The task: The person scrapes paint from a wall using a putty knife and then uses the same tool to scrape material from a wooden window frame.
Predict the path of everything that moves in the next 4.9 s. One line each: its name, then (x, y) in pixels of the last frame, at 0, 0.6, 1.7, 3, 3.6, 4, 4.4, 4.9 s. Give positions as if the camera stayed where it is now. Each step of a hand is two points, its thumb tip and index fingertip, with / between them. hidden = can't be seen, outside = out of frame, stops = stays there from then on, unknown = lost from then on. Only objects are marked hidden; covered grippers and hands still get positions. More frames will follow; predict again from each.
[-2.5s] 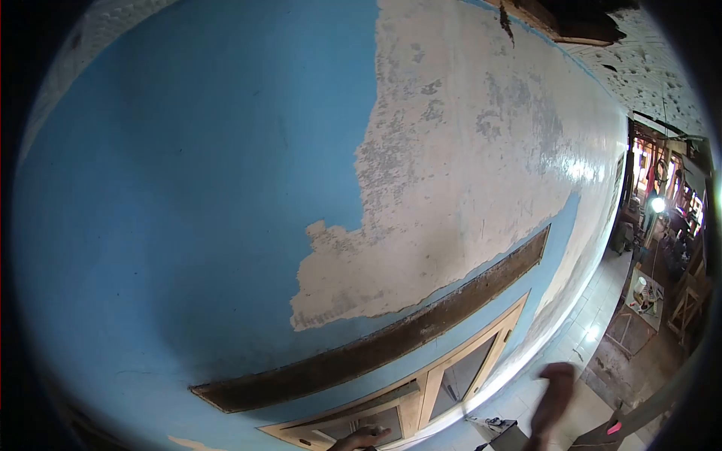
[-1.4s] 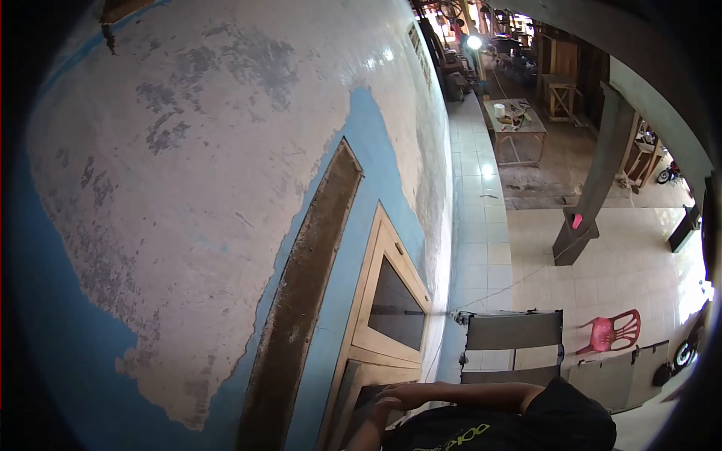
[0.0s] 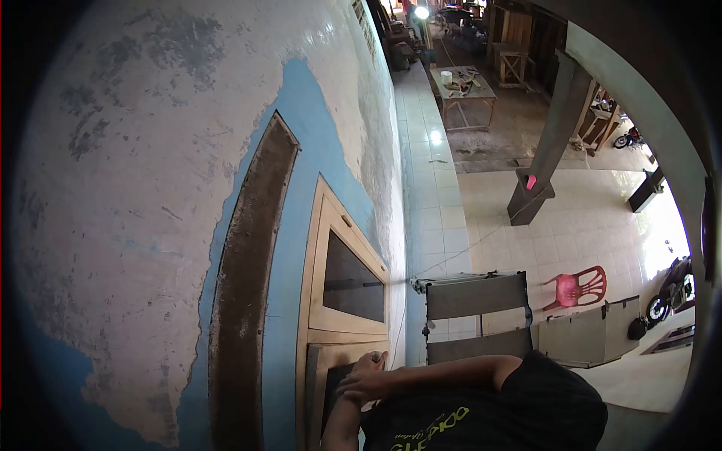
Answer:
metal putty knife: (380, 357) (379, 358) (380, 355) (376, 350) (378, 351) (379, 353) (380, 354) (313, 374)
left hand: (387, 353)/(381, 359) (388, 356)/(380, 362) (388, 355)/(380, 359) (384, 350)/(376, 353) (389, 349)/(381, 351) (388, 354)/(382, 348) (387, 354)/(383, 351) (360, 386)/(357, 374)
right hand: (349, 400)/(339, 394) (345, 447)/(327, 448) (351, 404)/(339, 396) (351, 393)/(336, 383) (355, 372)/(347, 365) (364, 387)/(351, 382) (351, 420)/(334, 414) (328, 418)/(303, 413)

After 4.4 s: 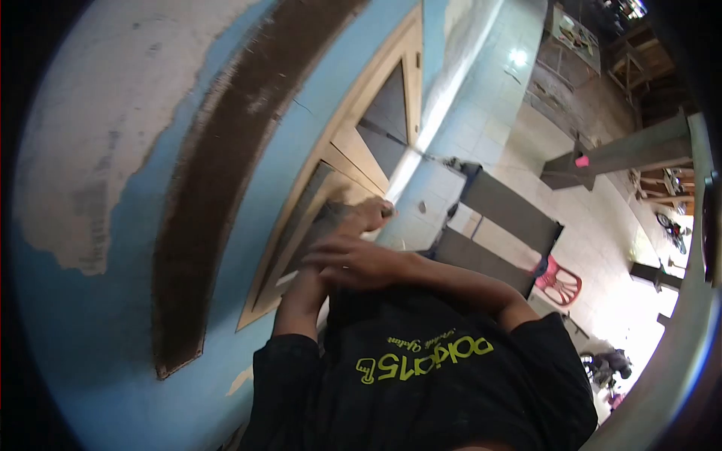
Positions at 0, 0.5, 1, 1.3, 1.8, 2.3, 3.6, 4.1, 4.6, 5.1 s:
metal putty knife: (387, 210) (321, 199) (68, 174) hidden hidden hidden hidden hidden hidden hidden
left hand: (395, 214)/(390, 209) (379, 241)/(383, 223) (191, 223)/(174, 191) (139, 174)/(126, 179) (130, 179)/(116, 171) (114, 174)/(94, 167) (83, 191)/(54, 184) (70, 200)/(48, 185) (65, 179)/(43, 159) unknown
right hand: (333, 277)/(317, 261) (336, 279)/(304, 258) (227, 427)/(120, 397) (138, 339)/(70, 305) (113, 364)/(62, 295) (88, 341)/(49, 283) (75, 360)/(45, 316) unknown

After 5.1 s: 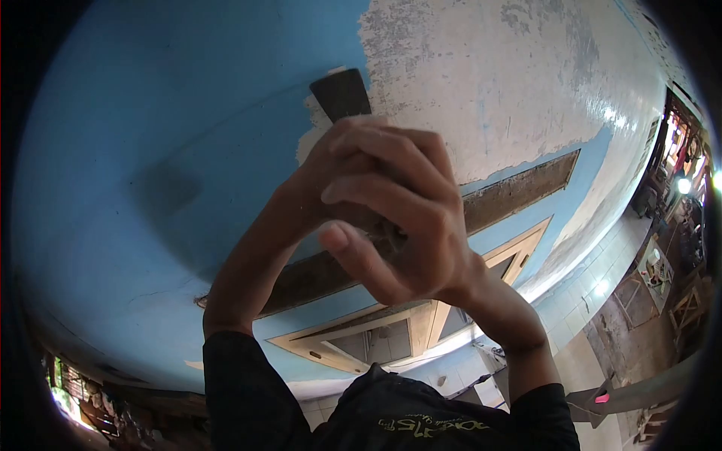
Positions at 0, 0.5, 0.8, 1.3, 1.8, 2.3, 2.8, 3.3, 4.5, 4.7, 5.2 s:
metal putty knife: (345, 101) (342, 72) (347, 81) (349, 78) (360, 94) (360, 54) (368, 126) (365, 97) (360, 108) (362, 96) (373, 114)
left hand: (409, 194)/(403, 166) (411, 174)/(409, 145) (413, 176)/(407, 153) (418, 161)/(407, 148) (426, 178)/(417, 157) (439, 159)/(432, 137) (424, 209)/(417, 193) (430, 193)/(425, 174) (431, 194)/(427, 174) (440, 188)/(433, 166) (438, 199)/(429, 176)
right hand: (328, 227)/(344, 193) (331, 194)/(346, 167) (336, 201)/(350, 174) (342, 187)/(346, 165) (349, 198)/(360, 179) (356, 162)/(366, 143) (371, 238)/(370, 213) (367, 217)/(374, 195) (358, 215)/(363, 194) (362, 209)/(366, 188) (372, 222)/(379, 199)

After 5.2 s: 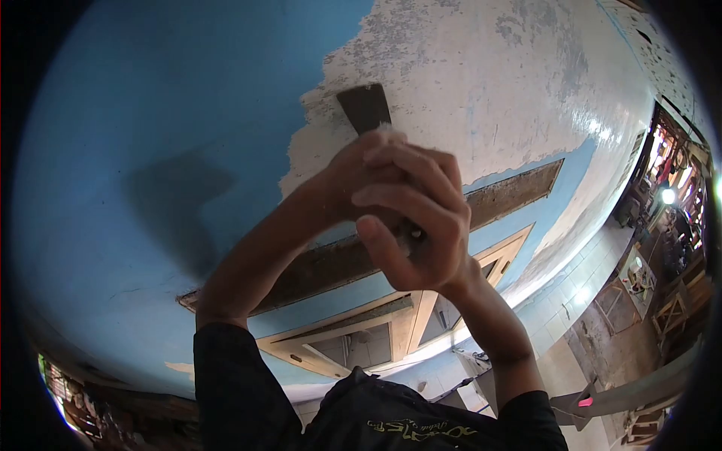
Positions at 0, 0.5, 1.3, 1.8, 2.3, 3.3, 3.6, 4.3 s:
metal putty knife: (368, 114) (356, 60) (342, 71) (336, 68) (337, 59) (340, 50) (340, 44) (345, 36)
left hand: (426, 200)/(418, 177) (434, 170)/(424, 146) (417, 169)/(420, 135) (411, 181)/(417, 143) (423, 170)/(415, 146) (429, 153)/(426, 134) (431, 153)/(429, 132) (431, 137)/(432, 117)
right hand: (364, 219)/(371, 196) (356, 176)/(363, 158) (338, 176)/(350, 159) (328, 168)/(345, 156) (330, 170)/(343, 152) (334, 161)/(354, 147) (334, 148)/(354, 140) (341, 130)/(356, 123)

